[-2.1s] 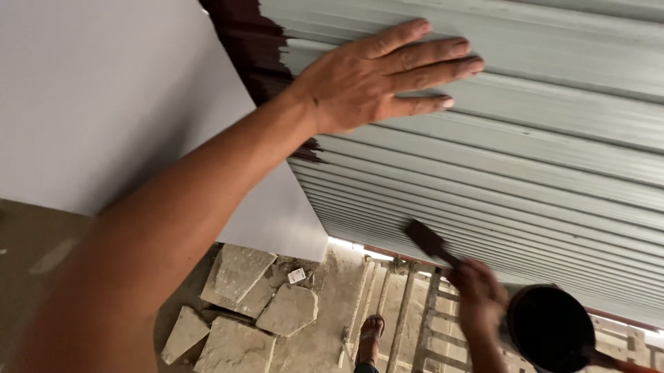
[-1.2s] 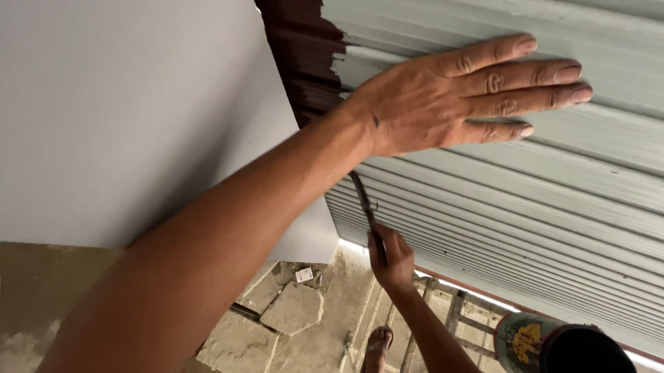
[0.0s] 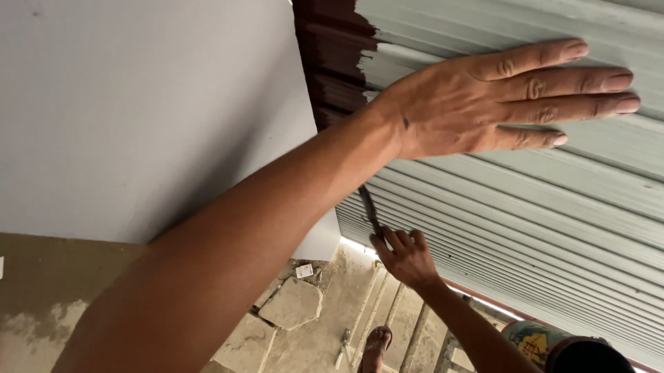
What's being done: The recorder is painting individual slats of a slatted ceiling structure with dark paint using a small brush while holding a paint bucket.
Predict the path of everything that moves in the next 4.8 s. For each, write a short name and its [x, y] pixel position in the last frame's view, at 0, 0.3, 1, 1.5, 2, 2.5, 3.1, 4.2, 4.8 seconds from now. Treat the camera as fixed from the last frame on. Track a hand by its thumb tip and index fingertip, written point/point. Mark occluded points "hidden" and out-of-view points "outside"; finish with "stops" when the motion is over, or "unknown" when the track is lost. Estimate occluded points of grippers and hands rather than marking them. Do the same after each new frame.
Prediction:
small dark paintbrush: [376, 224] [355, 203] [377, 228] [358, 212] [384, 234] [367, 207] [566, 360] outside hidden
left hand: [525, 100]/[590, 122] [526, 129]/[584, 123] [521, 120]/[583, 127] [527, 112]/[589, 125] [533, 122]/[596, 127] [535, 123]/[601, 134] [514, 108]/[589, 120] [483, 158]/[509, 128] [512, 172]/[545, 137]
right hand: [382, 246]/[377, 235] [363, 213]/[353, 206] [387, 260]/[385, 244] [366, 231]/[359, 219] [394, 253]/[388, 248] [377, 221]/[367, 216] outside/[582, 364] outside [542, 372]/[541, 359]

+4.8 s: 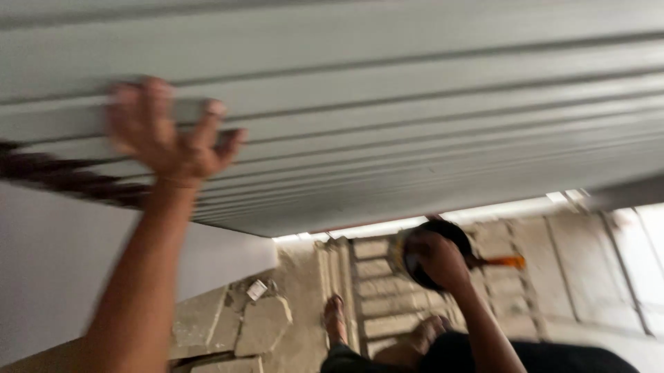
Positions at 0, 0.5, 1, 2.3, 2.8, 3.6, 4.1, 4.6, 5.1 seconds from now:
left hand: [234, 132]/[204, 97] [236, 128]/[210, 95] [243, 134]/[220, 101] [248, 132]/[224, 98] [249, 125]/[214, 87] [258, 127]/[224, 91] [253, 125]/[217, 89] [244, 128]/[200, 97] [234, 127]/[193, 96]
right hand: [416, 253]/[412, 243] [422, 248]/[422, 223] unknown

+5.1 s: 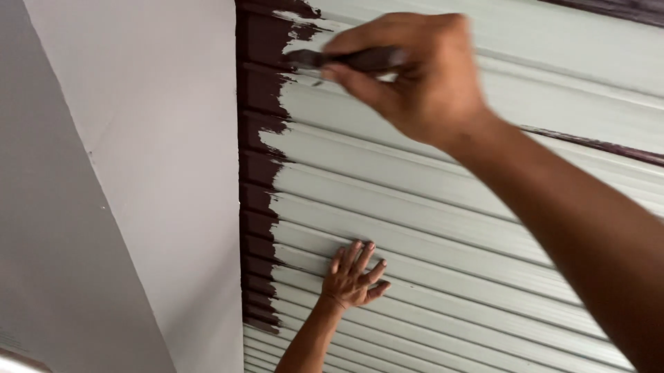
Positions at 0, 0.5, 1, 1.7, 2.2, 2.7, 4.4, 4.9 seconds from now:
small dark paintbrush: [337, 60] [513, 114] outside [483, 106] [633, 51] outside outside outside
right hand: [336, 70]/[335, 51] [522, 119]/[525, 108] outside [479, 112]/[486, 101] [632, 62]/[645, 39] outside outside outside

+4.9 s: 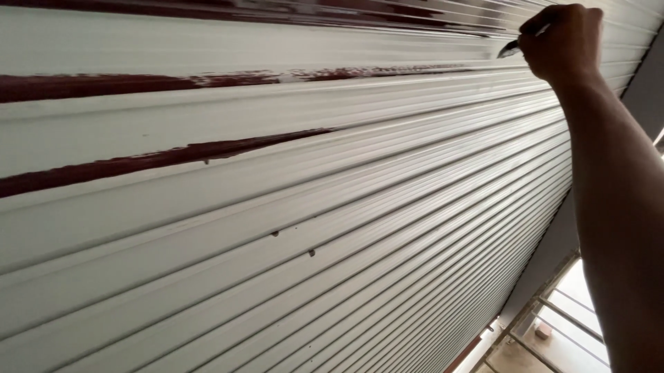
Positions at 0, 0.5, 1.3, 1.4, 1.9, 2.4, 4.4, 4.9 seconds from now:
small dark paintbrush: [522, 41] [469, 212] outside outside outside outside [446, 226] [386, 314]
right hand: [524, 37]/[525, 33] [483, 212]/[485, 209] outside outside outside outside [453, 227]/[456, 226] [394, 325]/[397, 313]

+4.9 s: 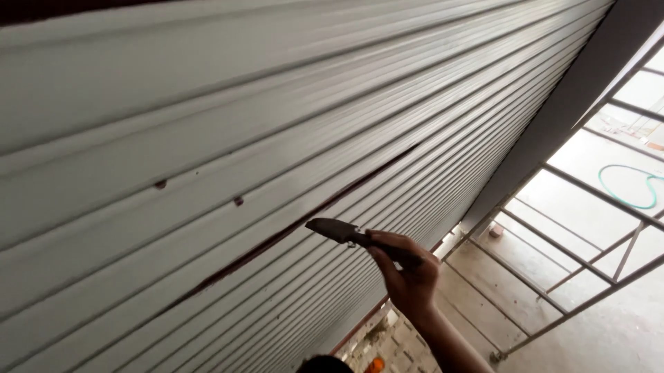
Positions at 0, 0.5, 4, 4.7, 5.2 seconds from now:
small dark paintbrush: [362, 238] [327, 347] [423, 163] [310, 347] [329, 355]
right hand: [372, 251]/[376, 237] [322, 350]/[326, 345] [423, 170]/[424, 166] [307, 345]/[315, 339] [320, 358]/[332, 354]

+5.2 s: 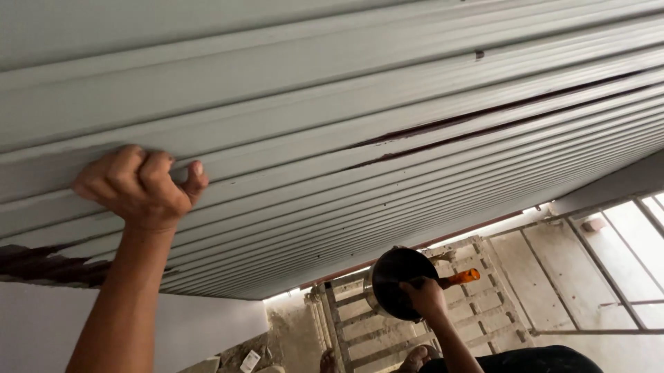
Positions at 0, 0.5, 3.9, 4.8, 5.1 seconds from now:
small dark paintbrush: [411, 284] [424, 239] [392, 275] [348, 224] [337, 185]
left hand: [196, 168]/[165, 163] [194, 170]/[174, 167] [153, 173]/[125, 167] [140, 152]/[137, 149] [132, 146]/[132, 146]
right hand: [404, 283]/[412, 284] [441, 245]/[432, 241] [390, 278]/[392, 273] [365, 235]/[359, 227] [344, 200]/[340, 193]

